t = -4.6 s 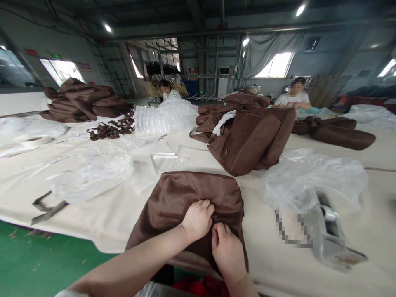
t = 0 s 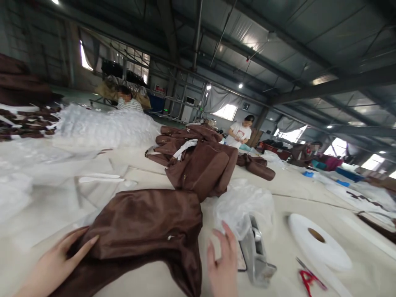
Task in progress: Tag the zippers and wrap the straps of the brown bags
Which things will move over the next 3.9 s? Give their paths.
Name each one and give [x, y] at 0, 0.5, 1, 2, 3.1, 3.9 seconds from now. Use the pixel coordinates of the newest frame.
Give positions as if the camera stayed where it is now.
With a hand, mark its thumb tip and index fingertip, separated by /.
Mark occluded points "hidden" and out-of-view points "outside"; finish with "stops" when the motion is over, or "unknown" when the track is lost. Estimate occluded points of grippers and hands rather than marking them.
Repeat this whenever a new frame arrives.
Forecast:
brown shoulder bag: hidden hidden hidden [146, 237] [127, 249] [138, 245]
clear plastic bag of sleeves: [246, 205] [246, 205] [244, 207] [209, 226] stops

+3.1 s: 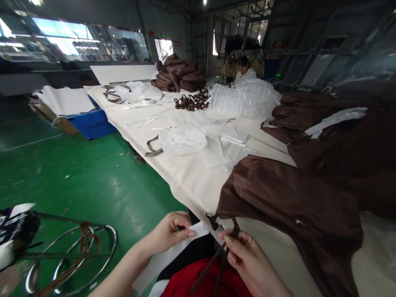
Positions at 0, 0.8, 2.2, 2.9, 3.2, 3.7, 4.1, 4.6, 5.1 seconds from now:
brown shoulder bag: [291, 206] [292, 207] [316, 213] [305, 209] [306, 209] [303, 210] stops
white protective sleeve strip: [166, 257] [168, 271] [191, 294] [192, 285] [200, 266] [205, 273] [206, 272] [227, 226] [229, 221]
left hand: [197, 233]/[192, 241] [197, 259]/[193, 262] [212, 263]/[199, 281] [222, 241]/[206, 252] [227, 230]/[215, 242] [229, 219]/[226, 229] [229, 220]/[229, 226] [227, 218]/[227, 225] [228, 229]/[230, 225]
right hand: [227, 238]/[225, 236] [240, 231]/[240, 231] [226, 247]/[237, 257] [242, 235]/[229, 227] [244, 235]/[243, 240] [235, 221]/[232, 227] [232, 218]/[229, 225] [230, 218]/[230, 226] [233, 215]/[235, 227]

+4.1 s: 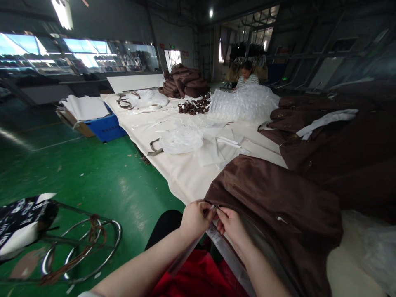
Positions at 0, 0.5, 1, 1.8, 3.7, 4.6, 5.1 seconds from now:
brown shoulder bag: [275, 200] [274, 201] [275, 202] [258, 202] [268, 200] stops
white protective sleeve strip: [187, 252] [211, 215] [213, 211] [218, 213] [177, 257] [174, 258] [172, 264]
left hand: [212, 210]/[212, 216] [211, 208]/[211, 214] [211, 219]/[214, 215] [218, 216]/[217, 221] [212, 220]/[204, 232] [208, 218]/[203, 230] [205, 234]/[201, 242]
right hand: [215, 208]/[213, 216] [213, 208]/[213, 216] [216, 205]/[217, 217] [219, 211]/[220, 219] [271, 255]/[267, 256] [206, 228]/[208, 233] [204, 230]/[202, 235]

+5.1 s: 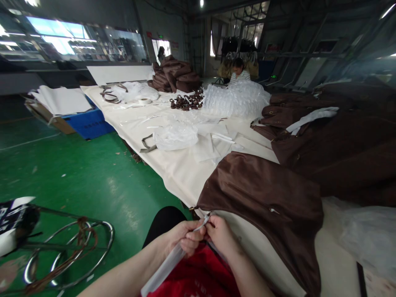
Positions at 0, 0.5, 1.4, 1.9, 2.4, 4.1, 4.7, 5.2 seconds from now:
brown shoulder bag: [263, 194] [262, 195] [262, 195] [261, 195] [256, 196] [228, 207] [224, 212] [238, 221]
white protective sleeve strip: [173, 258] [199, 221] [176, 258] [181, 251] [179, 246] hidden hidden hidden
clear plastic bag of sleeves: [364, 235] [364, 235] [364, 235] [364, 235] [364, 235] [364, 235] [364, 235] outside
left hand: [204, 227]/[201, 235] [200, 228]/[200, 228] [202, 223]/[197, 230] [199, 225]/[195, 230] [214, 217]/[202, 222] unknown
right hand: [203, 223]/[201, 228] [213, 214]/[208, 230] [202, 222]/[201, 231] [218, 221]/[220, 235] [246, 226]/[246, 215] [262, 173]/[251, 181] [312, 247]/[299, 249] outside

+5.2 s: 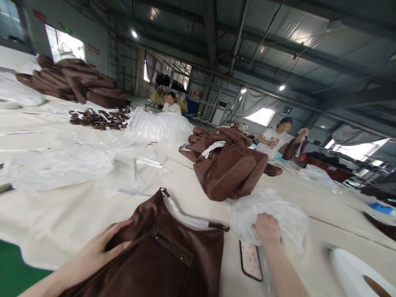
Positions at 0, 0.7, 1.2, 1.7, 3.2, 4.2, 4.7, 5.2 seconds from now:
brown shoulder bag: [158, 256] [158, 262] [162, 261] [163, 259] [149, 276] [149, 276] [149, 276] [148, 282]
white protective sleeve strip: hidden hidden hidden hidden [222, 243] outside outside outside
white protective sleeve strip: hidden hidden hidden hidden [236, 241] [204, 264] [229, 227] [217, 224]
left hand: [127, 240]/[132, 222] [123, 250]/[128, 229] [116, 262]/[118, 239] [112, 265]/[114, 240] [125, 296]/[138, 261] [99, 254]/[98, 264] [27, 266]/[15, 278] outside
right hand: [262, 222]/[260, 222] [253, 234]/[249, 231] unknown

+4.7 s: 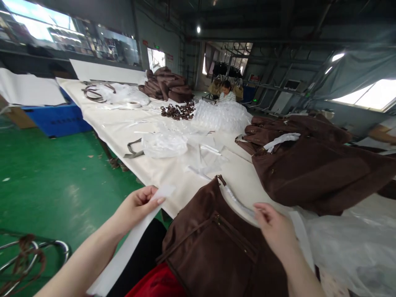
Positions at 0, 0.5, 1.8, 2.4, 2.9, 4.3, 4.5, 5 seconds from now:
brown shoulder bag: [220, 247] [221, 247] [217, 235] [224, 237] [234, 249] [236, 254] [236, 253] [232, 255]
white protective sleeve strip: [129, 245] [118, 278] [152, 246] [179, 242] [160, 258] [170, 258] stops
white protective sleeve strip: [303, 239] [283, 228] stops
left hand: [164, 199]/[157, 204] [160, 239]/[151, 251] [155, 247]/[152, 254] [179, 240]/[175, 248] [199, 234]/[182, 243] [213, 222]/[204, 231] [216, 220]/[207, 229] [217, 222]/[210, 227]
right hand: [257, 216]/[254, 211] [204, 240]/[198, 242] [202, 229]/[204, 222] [195, 236]/[190, 223] [216, 235]/[208, 219] [226, 229]/[219, 221] [226, 229]/[219, 221] [225, 225]/[215, 232]

